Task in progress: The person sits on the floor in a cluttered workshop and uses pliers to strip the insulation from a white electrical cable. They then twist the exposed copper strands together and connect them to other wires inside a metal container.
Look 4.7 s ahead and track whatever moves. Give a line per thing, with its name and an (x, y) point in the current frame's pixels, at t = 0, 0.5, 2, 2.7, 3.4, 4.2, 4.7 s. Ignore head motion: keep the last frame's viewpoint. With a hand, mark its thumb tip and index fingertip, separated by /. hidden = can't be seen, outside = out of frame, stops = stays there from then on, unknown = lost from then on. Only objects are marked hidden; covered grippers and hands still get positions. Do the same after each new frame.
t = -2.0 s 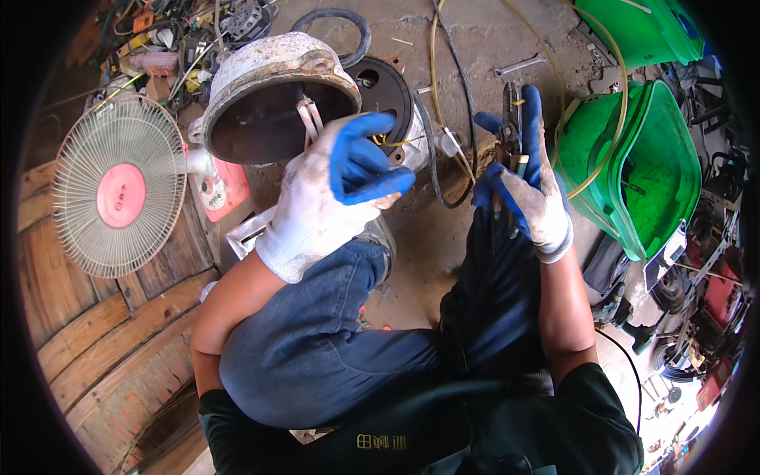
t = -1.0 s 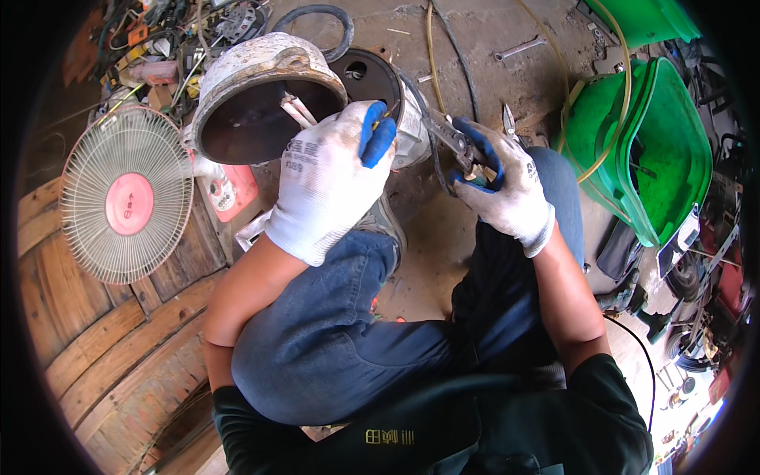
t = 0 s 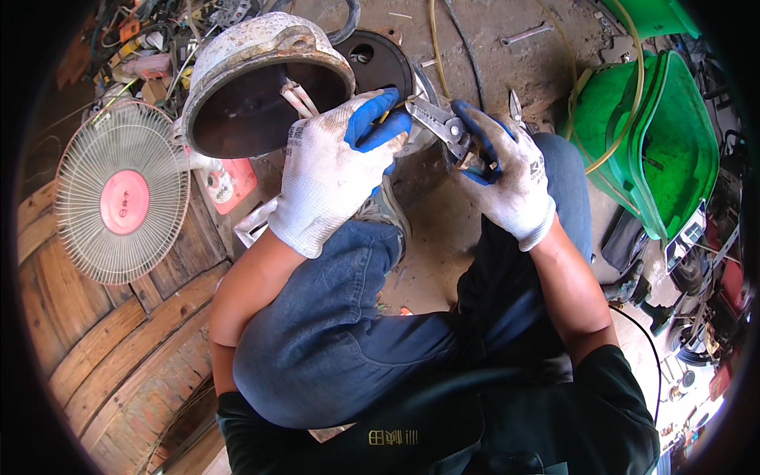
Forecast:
wire stripper pliers: (455, 133) (438, 124) (435, 124) (443, 128) (444, 125) (522, 127) (522, 127)
left hand: (393, 133)/(394, 98) (398, 132)/(389, 102) (399, 128)/(393, 108) (402, 137)/(396, 95) (403, 140)/(411, 102) (399, 155)/(389, 76) (369, 160)/(351, 114)
right hand: (463, 168)/(463, 108) (448, 161)/(453, 97) (444, 161)/(447, 99) (450, 167)/(442, 108) (454, 166)/(442, 110) (508, 134)/(513, 81) (501, 159)/(495, 132)

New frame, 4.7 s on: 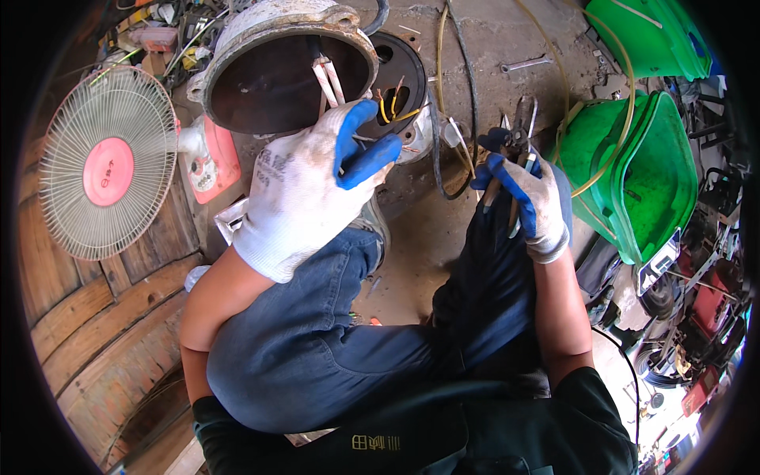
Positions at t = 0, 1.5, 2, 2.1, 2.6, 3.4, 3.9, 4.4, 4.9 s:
wire stripper pliers: (515, 148) (449, 147) (435, 144) (433, 141) (433, 140) (429, 140) (446, 148) (443, 146) (454, 140)
yellow motor lead wires: (393, 113) (395, 112) (381, 94) (380, 93) (381, 92) (382, 91) (401, 109) (403, 115) (411, 115)
left hand: (373, 159)/(363, 112) (375, 136)/(386, 116) (388, 142)/(393, 123) (387, 142)/(393, 124) (388, 140)/(390, 126) (393, 138)/(392, 122) (386, 139)/(389, 119) (394, 144)/(397, 105) (403, 141)/(408, 118)
right hand: (492, 176)/(489, 151) (442, 184)/(456, 126) (424, 176)/(443, 116) (423, 175)/(442, 115) (424, 173)/(441, 116) (429, 175)/(440, 119) (441, 188)/(423, 159) (432, 186)/(423, 146) (449, 175)/(431, 146)

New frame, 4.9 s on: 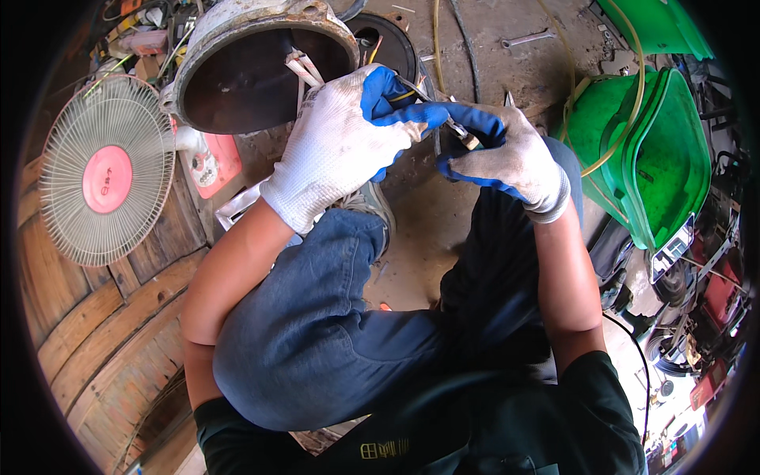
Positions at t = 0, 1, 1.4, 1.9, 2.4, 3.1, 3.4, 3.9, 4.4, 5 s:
wire stripper pliers: (449, 121) (526, 67) (527, 76) stops
yellow motor lead wires: (400, 96) (368, 92) stops
left hand: (396, 124)/(401, 100) (396, 186)/(393, 80) (325, 322)/(346, 188) (592, 165)/(602, 149) (632, 134)/(643, 115) (573, 82)/(582, 97) (598, 30)/(597, 19) (579, 48)/(587, 41) (640, 31)/outside (394, 165)/(383, 113)
right hand: (447, 159)/(427, 127) (511, 57)/(515, 65) (529, 57)/(521, 48) (592, 105)/(560, 132) (605, 40)/(603, 69) (597, 125)/(587, 115) (636, 123)/(609, 129) (633, 138)/(604, 140) (625, 238)/(592, 210) (503, 88)/(482, 78)

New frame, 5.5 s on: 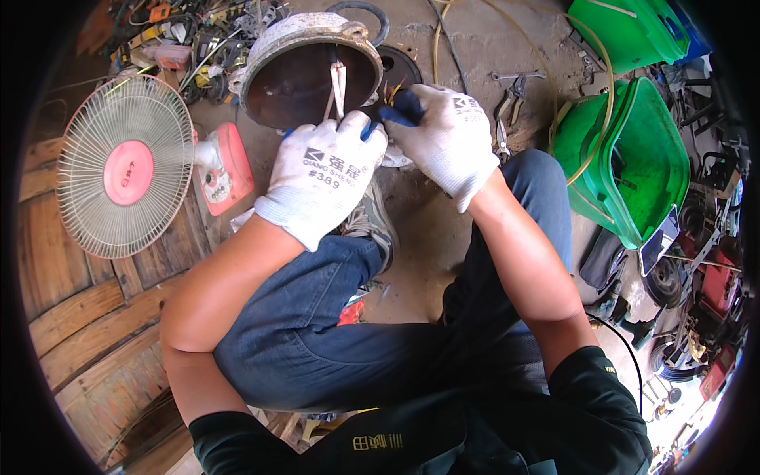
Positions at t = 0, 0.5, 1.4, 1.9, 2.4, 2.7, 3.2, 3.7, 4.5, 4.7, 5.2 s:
yellow motor lead wires: (391, 95) (391, 95) (394, 97) (396, 105) (394, 122) (387, 119) (386, 118) (403, 108) (404, 117) (409, 116) (404, 103)
cable with white-sleeved wires: (337, 89) (331, 82) (335, 76) (329, 72) hidden hidden hidden (335, 86) (333, 72) stops
left hand: (362, 163)/(368, 136) (336, 168)/(360, 141) (362, 132)/(371, 106) (363, 115)/(367, 112) (353, 100)/(356, 102) (360, 97)/(359, 103) (365, 97)/(357, 106) (365, 146)/(381, 94) (367, 124)/(372, 120) (366, 120)/(373, 116) (365, 111)/(373, 110)
right hand: (393, 122)/(409, 106) (393, 138)/(411, 111) (394, 139)/(393, 112) (398, 127)/(407, 95) (393, 130)/(398, 101) (395, 137)/(409, 117) (391, 139)/(399, 122) (394, 128)/(396, 121) (404, 141)/(409, 115) (408, 146)/(414, 106) (376, 149)/(394, 114)

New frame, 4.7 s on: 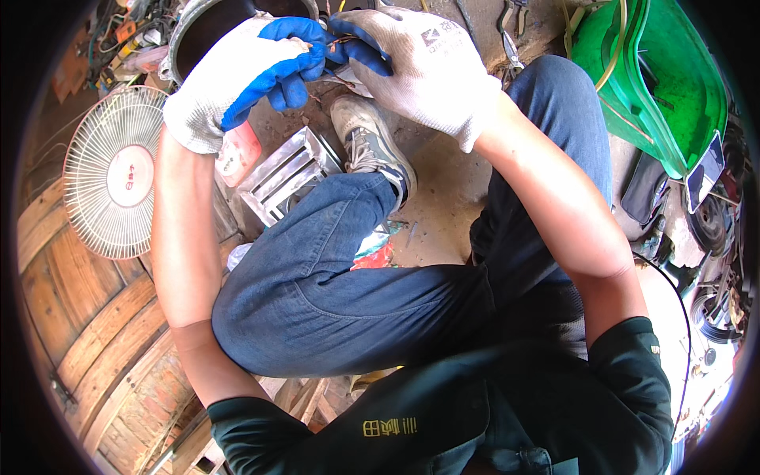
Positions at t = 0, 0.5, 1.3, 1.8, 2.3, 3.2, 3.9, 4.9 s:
cable with white-sleeved wires: (264, 17) (264, 14) (266, 20) (273, 23) (270, 23) (277, 22) (279, 19) (272, 22)
left hand: (312, 51)/(329, 47) (310, 43)/(326, 40) (324, 66)/(331, 58) (324, 68)/(326, 35) (325, 74)/(321, 44) (348, 59)/(336, 38) (335, 62)/(328, 35) (325, 70)/(319, 38)
right hand: (363, 64)/(356, 20) (339, 79)/(347, 37) (346, 59)/(362, 41) (354, 60)/(369, 41) (363, 57)/(346, 3) (371, 53)/(370, 26) (383, 38)/(375, 14) (368, 30)/(357, 11)

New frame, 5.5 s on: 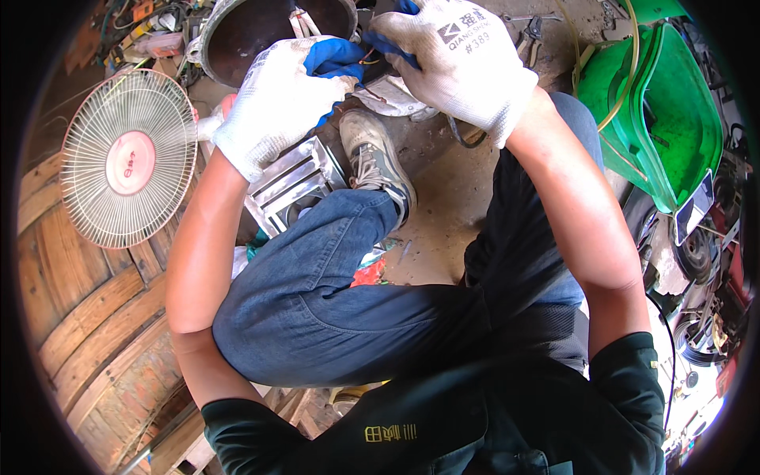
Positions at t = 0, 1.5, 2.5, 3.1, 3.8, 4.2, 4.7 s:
yellow motor lead wires: (368, 55) (363, 36) (368, 41) (362, 51) (372, 41) (356, 63) (359, 63)
left hand: (340, 86)/(352, 60) (349, 81)/(345, 57) (350, 75)/(356, 57) (339, 69)/(347, 59) (336, 74)/(346, 59) (332, 80)/(339, 61) (334, 76)/(336, 60)
right hand: (409, 47)/(409, 43) (369, 82)/(378, 52) (371, 86)/(383, 52) (377, 82)/(385, 51) (368, 97)/(370, 63) (368, 76)/(380, 62) (376, 76)/(380, 60)

